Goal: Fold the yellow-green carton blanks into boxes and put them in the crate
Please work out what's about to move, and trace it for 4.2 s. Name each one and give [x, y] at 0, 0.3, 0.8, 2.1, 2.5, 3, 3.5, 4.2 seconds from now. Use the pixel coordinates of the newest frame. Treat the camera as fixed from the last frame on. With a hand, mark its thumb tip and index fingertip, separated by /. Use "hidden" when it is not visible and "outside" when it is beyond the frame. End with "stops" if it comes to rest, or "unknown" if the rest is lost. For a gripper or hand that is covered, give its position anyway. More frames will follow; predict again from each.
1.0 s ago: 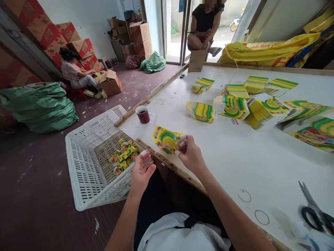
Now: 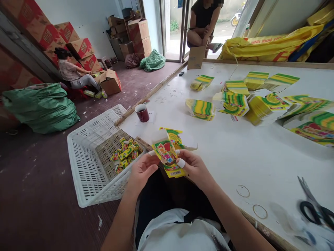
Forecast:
yellow-green carton: [168, 155] [165, 160] [164, 160] [158, 160] [167, 167] [171, 167] [167, 169] [168, 166]
left hand: [158, 164]/[157, 153] [163, 164]/[164, 157] [160, 161]/[164, 159] [169, 168]/[155, 155] [176, 178]/[162, 158] [176, 178]/[165, 162] [168, 178]/[165, 161] [169, 174]/[165, 160]
right hand: [174, 161]/[170, 158] [172, 164]/[168, 161] [169, 168]/[169, 163] [172, 177]/[164, 165] [175, 159]/[176, 168] [174, 164]/[170, 164] [171, 173]/[161, 164] [174, 172]/[169, 160]

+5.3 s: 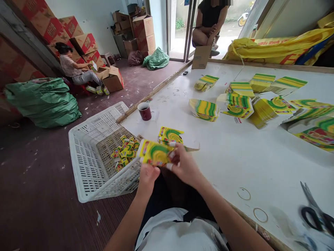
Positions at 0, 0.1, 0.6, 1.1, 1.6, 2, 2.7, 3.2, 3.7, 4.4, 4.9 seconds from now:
yellow-green carton: [156, 153] [144, 164] [158, 161] [166, 160] [168, 168] [173, 167] [166, 167] [169, 170] [167, 163] [165, 165] [167, 160]
left hand: [157, 165]/[155, 152] [135, 159]/[150, 155] [146, 160]/[150, 154] [171, 171]/[161, 157] [177, 175]/[162, 156] [177, 176]/[168, 165] [164, 174]/[161, 161] [168, 179]/[166, 164] [166, 169]/[156, 153] [161, 161]/[152, 155] [162, 161]/[156, 155]
right hand: [166, 164]/[168, 147] [154, 182]/[156, 161] [173, 164]/[167, 165] [178, 167]/[172, 167] [174, 162]/[169, 164] [175, 164]/[170, 162] [175, 167]/[167, 154] [177, 173]/[170, 169] [177, 169]/[171, 164] [178, 170]/[172, 167] [177, 164]/[178, 144]

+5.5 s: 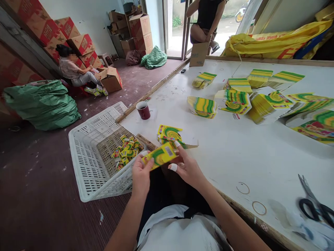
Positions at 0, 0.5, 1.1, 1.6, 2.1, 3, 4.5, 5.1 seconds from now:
yellow-green carton: [170, 133] [171, 132] [148, 161] [154, 154] [161, 154] [161, 157] [166, 166] [166, 161]
left hand: [151, 155]/[146, 151] [134, 155]/[126, 152] [139, 160]/[150, 150] [155, 156]/[156, 150] [157, 155]/[159, 153] [171, 167]/[158, 152] unknown
right hand: [170, 161]/[173, 142] [184, 143]/[179, 132] [156, 176]/[159, 162] [167, 163]/[167, 160] [168, 162]/[169, 163] [175, 165]/[173, 160] [171, 168]/[161, 156] [173, 168]/[166, 156]

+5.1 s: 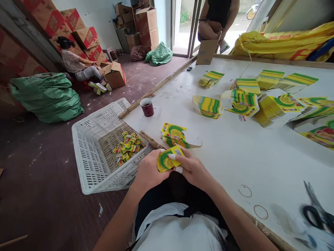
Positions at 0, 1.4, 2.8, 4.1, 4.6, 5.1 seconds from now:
yellow-green carton: [174, 132] [148, 159] [172, 162] [171, 162] [170, 162] [132, 146]
left hand: [170, 168]/[166, 154] [136, 152]/[149, 151] [178, 173]/[164, 153] [167, 172]/[164, 157] [170, 170]/[168, 156] [143, 154]/[125, 144]
right hand: [176, 167]/[170, 154] [156, 177]/[158, 160] [179, 154]/[178, 157] [175, 163]/[173, 147] [173, 168]/[171, 157] [185, 142]/[183, 132]

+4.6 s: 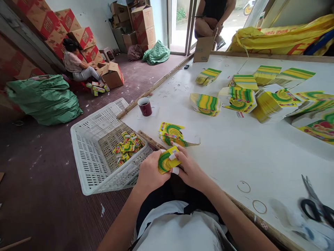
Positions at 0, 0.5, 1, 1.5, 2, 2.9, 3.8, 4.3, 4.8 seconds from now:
yellow-green carton: [169, 160] [130, 146] hidden hidden hidden hidden hidden hidden hidden
yellow-green carton: [172, 131] [172, 132] [150, 158] [157, 156] [160, 159] [168, 158] [172, 166] [176, 162] [178, 163]
left hand: [169, 169]/[166, 155] [141, 154]/[124, 144] [147, 155]/[153, 149] [152, 157]/[154, 149] [154, 155]/[157, 154] [176, 171]/[165, 154] [182, 174]/[167, 151] [177, 171]/[170, 156] [176, 173]/[174, 160]
right hand: [171, 167]/[169, 155] [183, 141]/[181, 130] [160, 170]/[162, 149] [162, 167]/[161, 158] [164, 164]/[168, 161] [178, 163]/[169, 162] [173, 160]/[167, 160] [178, 158]/[167, 155] [177, 162]/[166, 151]

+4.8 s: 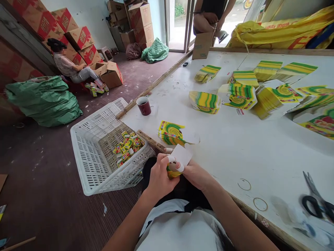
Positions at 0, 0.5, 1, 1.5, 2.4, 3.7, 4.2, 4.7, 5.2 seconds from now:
yellow-green carton: [176, 162] [172, 164] [171, 161] [167, 161] hidden hidden hidden hidden hidden
yellow-green carton: [172, 130] [172, 130] [172, 130] [172, 130] [166, 134] [159, 156] [157, 172] [167, 155] [168, 155]
left hand: [175, 172]/[173, 160] [176, 172]/[169, 156] [168, 170]/[163, 155] [168, 170]/[165, 157] [162, 162]/[154, 148] [153, 154]/[154, 153] [155, 169]/[160, 153] [172, 166]/[161, 151] [175, 168]/[160, 148]
right hand: [175, 162]/[165, 150] [170, 166]/[164, 148] [173, 163]/[169, 146] [170, 167]/[167, 160] [173, 148]/[174, 134] [163, 161]/[167, 159] [175, 159]/[168, 168] [175, 155]/[178, 151] [185, 158]/[174, 156]

